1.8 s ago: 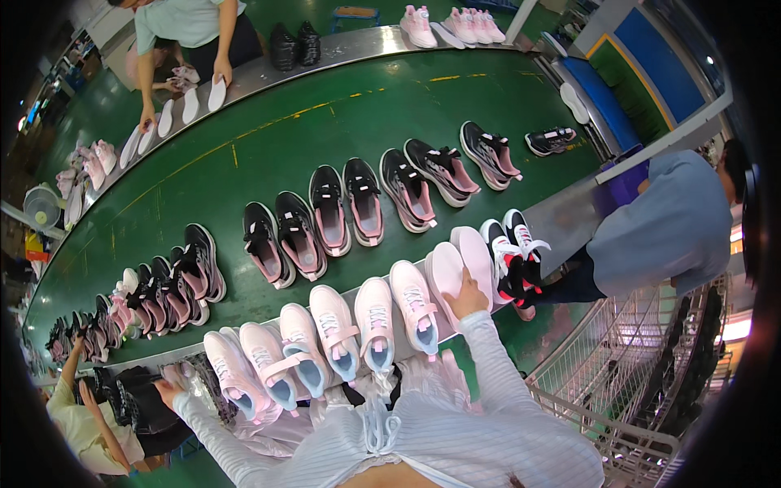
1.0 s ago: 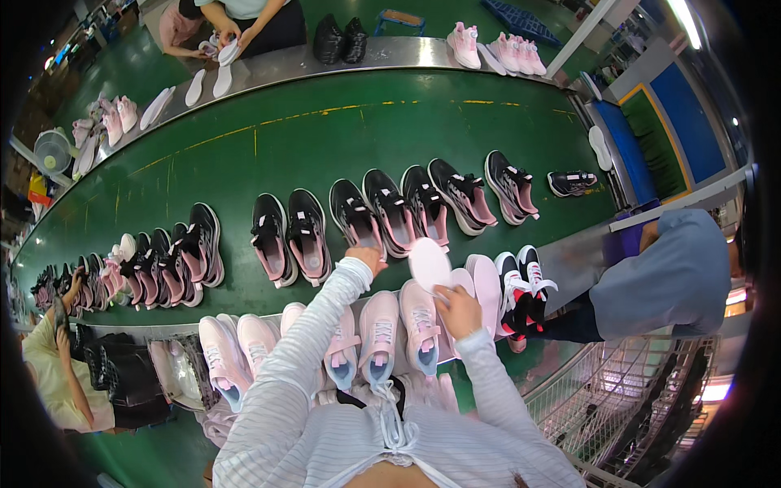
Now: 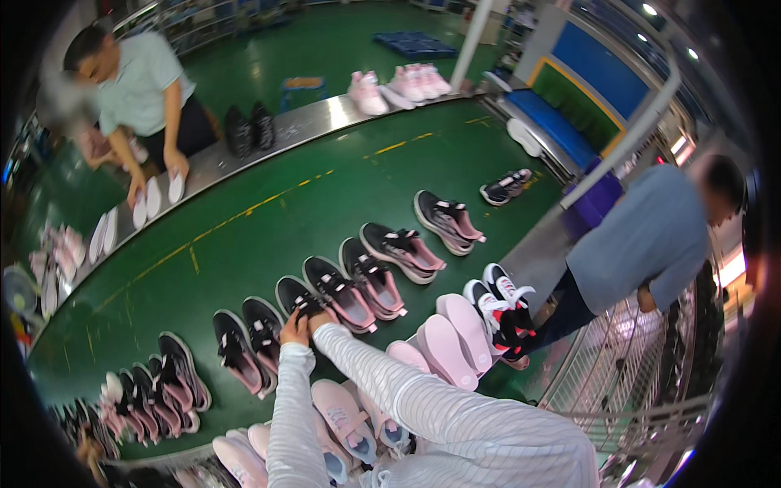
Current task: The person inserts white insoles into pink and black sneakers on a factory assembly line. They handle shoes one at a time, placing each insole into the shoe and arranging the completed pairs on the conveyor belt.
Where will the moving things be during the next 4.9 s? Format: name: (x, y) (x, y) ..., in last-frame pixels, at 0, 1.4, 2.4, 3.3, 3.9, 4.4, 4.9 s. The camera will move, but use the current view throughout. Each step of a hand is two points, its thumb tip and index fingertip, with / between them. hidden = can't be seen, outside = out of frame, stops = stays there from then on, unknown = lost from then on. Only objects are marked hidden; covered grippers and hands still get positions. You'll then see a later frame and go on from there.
black and pink sneaker: (299, 301) (296, 320) (284, 331) stops
black and pink sneaker: (339, 294) (339, 294) (329, 303) (332, 307) (324, 305) (307, 312) (323, 305)
pale pink insole: (465, 329) (467, 317) hidden (347, 325) hidden hidden hidden
pale pink insole: (447, 351) (447, 351) (447, 351) (447, 351) (447, 351) (455, 334) (468, 332)
left hand: (308, 316)/(301, 308) (310, 347)/(302, 343) (333, 310)/(323, 293) (331, 325)/(323, 314) (335, 340)/(327, 335) (283, 311)/(285, 307) (308, 323)/(307, 324)
right hand: (305, 320)/(310, 314) (468, 346)/(483, 317) (348, 313)/(353, 310) (357, 337)/(354, 327) (351, 346)/(352, 338) (449, 355)/(461, 329) (458, 358)/(470, 327)

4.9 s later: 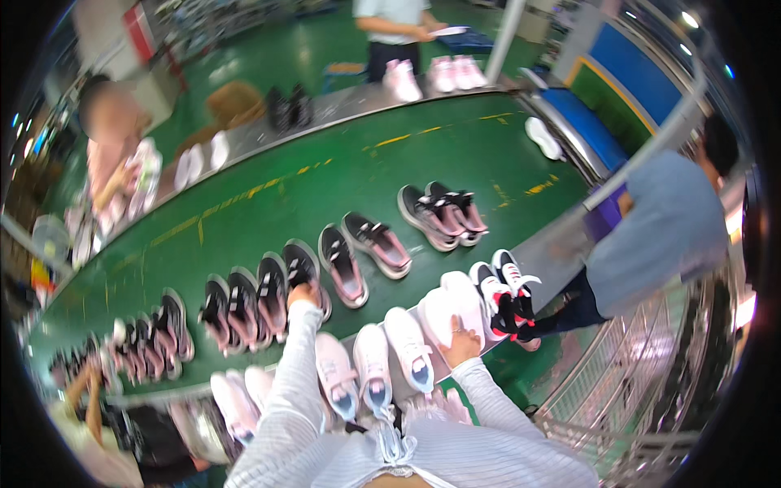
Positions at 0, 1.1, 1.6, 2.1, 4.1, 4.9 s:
black and pink sneaker: (306, 276) (281, 284) stops
black and pink sneaker: (343, 265) (319, 258) (321, 261) (324, 261) (324, 270) (327, 284)
left hand: (291, 291)/(290, 292) (334, 268)/(321, 249) (324, 265)/(318, 257) (324, 269)/(319, 265) (336, 293)/(332, 295) (332, 304)/(327, 304)
right hand: (432, 345)/(448, 314) (334, 272)/(342, 278) (330, 274)/(337, 277) (328, 279)/(337, 281) (348, 323)/(348, 311) (434, 306)/(438, 293)

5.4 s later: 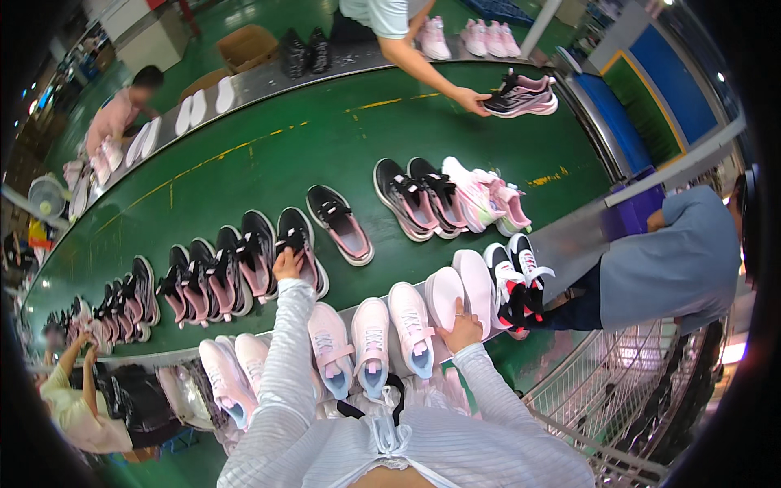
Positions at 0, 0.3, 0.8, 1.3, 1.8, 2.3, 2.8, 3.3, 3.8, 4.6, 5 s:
black and pink sneaker: (300, 250) (301, 248) (284, 256) stops
black and pink sneaker: (339, 224) (339, 224) (342, 233) (340, 241) (329, 233) (326, 229) (336, 235) (326, 232) (326, 245) (319, 242) (319, 243)
pale pink insole: (475, 289) (457, 283) (477, 281) (469, 263) hidden hidden hidden hidden hidden hidden hidden
pale pink insole: hidden hidden hidden hidden (455, 301) (455, 301) (455, 301) (455, 301) (457, 294) (450, 263) (407, 222)
left hand: (284, 248)/(289, 248) (294, 253)/(294, 249) (360, 272)/(357, 260) (334, 229)/(328, 230) (331, 242)/(322, 224) (322, 246)/(315, 229) (340, 258)/(336, 247) (346, 278)/(342, 266) (325, 244)/(325, 246) (314, 239)/(317, 239) (305, 259)/(302, 261)
right hand: (440, 331)/(461, 299) (450, 316)/(464, 292) (472, 307)/(494, 282) (458, 293)/(466, 279) (339, 252)/(346, 252) (325, 239)/(329, 234) (347, 285)/(352, 271) (350, 285)/(357, 276) (451, 320)/(470, 295) (460, 288)/(463, 271) (426, 227)/(430, 223)

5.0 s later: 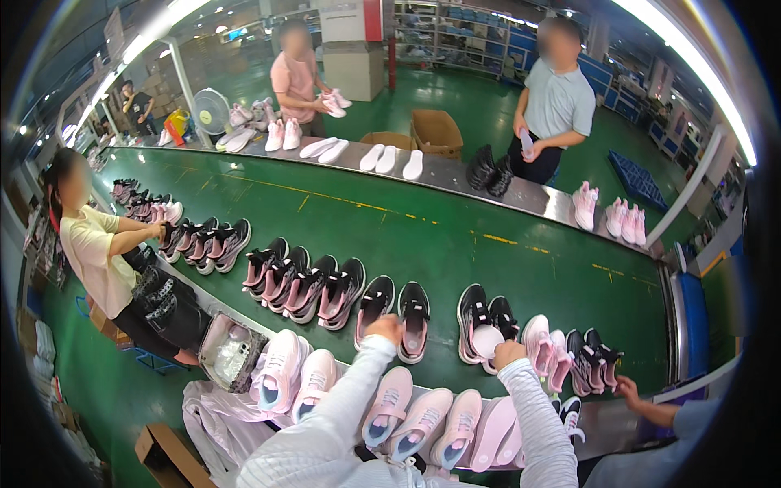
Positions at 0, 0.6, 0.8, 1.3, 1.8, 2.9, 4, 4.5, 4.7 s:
black and pink sneaker: (473, 321) (473, 321) (473, 328) (467, 323) (462, 329) (460, 332) (451, 328) stops
pale pink insole: (488, 343) (476, 342) (472, 342) hidden hidden hidden hidden hidden hidden
pale pink insole: (532, 405) (532, 405) (532, 405) (532, 405) (532, 405) (532, 405) (559, 412) (573, 392) (560, 368)
left hand: (395, 324)/(390, 325) (302, 326)/(300, 323) (451, 339)/(452, 319) (468, 331)/(466, 318) (453, 342)/(458, 323) (440, 351)/(438, 346) (446, 325)/(449, 329) (327, 334)/(327, 336) (242, 363)/(236, 362)
right hand: (498, 355)/(502, 354) (478, 341)/(480, 342) (472, 352)/(475, 352) (463, 344)/(462, 348) (448, 346)/(451, 339) (449, 378)/(455, 373) (522, 438)/(553, 424) (543, 427)/(549, 420) (528, 388)/(524, 387)

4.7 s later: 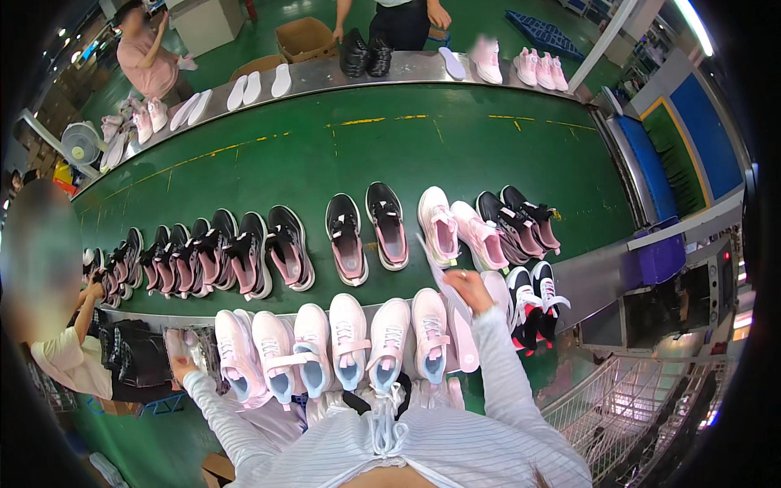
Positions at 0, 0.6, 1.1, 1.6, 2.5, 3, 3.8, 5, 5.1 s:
black and pink sneaker: (387, 224) (376, 216) (377, 214) (369, 220) (368, 229) (363, 216) (357, 230) (347, 235) (347, 235)
pink sneaker with green heel tab: (438, 226) (438, 226) (438, 226) (438, 226) (438, 226) (413, 237) (403, 236) (396, 239) (396, 239)
pink sneaker with green heel tab: (478, 237) (478, 237) (478, 237) (478, 237) (460, 231) (447, 215) (438, 221) (426, 237) (426, 237)
pink strap sneaker with blue lining: (276, 355) (276, 355) (276, 355) (276, 355) (276, 355) (276, 355) (276, 355) (303, 348) (303, 346)
left hand: (188, 356)/(183, 358) (378, 222)/(374, 202) (376, 221)/(367, 213) (367, 241)/(364, 234) (359, 227)/(360, 228) (368, 215)/(371, 218) (359, 236)/(355, 240) (311, 404)/(309, 400) (315, 394)/(308, 387)
right hand: (446, 281)/(443, 280) (381, 241)/(386, 240) (367, 230)/(370, 224) (371, 271)/(378, 261) (463, 247)/(470, 249) (433, 240)/(447, 231) (424, 247)/(433, 244) (313, 395)/(303, 382) (316, 385)/(307, 375)

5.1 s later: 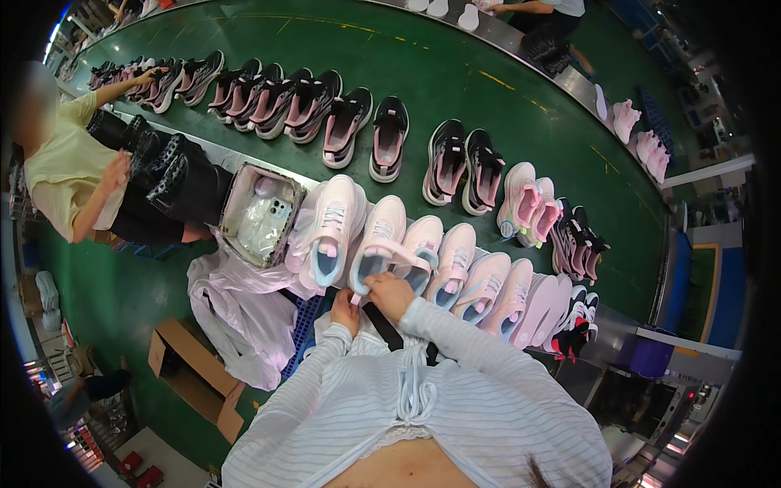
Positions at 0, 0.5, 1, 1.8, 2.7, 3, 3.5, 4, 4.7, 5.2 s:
pink sneaker with green heel tab: (517, 200) (517, 200) (517, 200) (517, 200) (517, 200) (517, 200) (517, 200) (517, 200) (509, 188) (497, 188)
pink strap sneaker with blue lining: (377, 248) (450, 224) (412, 231) (465, 248) stops
greyish white insole: hidden (377, 247) (301, 276) (483, 225) (548, 263) (522, 231) (496, 255) (500, 254) (519, 230) (504, 203)
greyish white insole: hidden hidden (280, 262) (504, 296) (575, 274) (575, 274) (533, 295) (517, 298) stops
left hand: (355, 303)/(351, 292) (380, 279)/(358, 260) (319, 318)/(321, 311) (481, 244)/(480, 244) (540, 290)/(539, 282) (529, 242)/(523, 232) (495, 281)/(497, 265) (498, 269)/(487, 237) (508, 192)/(508, 174) (506, 182)/(495, 180)
right hand: (373, 294)/(370, 280) (465, 261)/(468, 253) (404, 278)/(404, 262) (514, 303)/(526, 299) (561, 278)/(571, 264) (568, 265)/(569, 258) (535, 289)/(530, 284) (516, 294)/(531, 283) (519, 255)/(524, 250) (508, 223)/(509, 222)

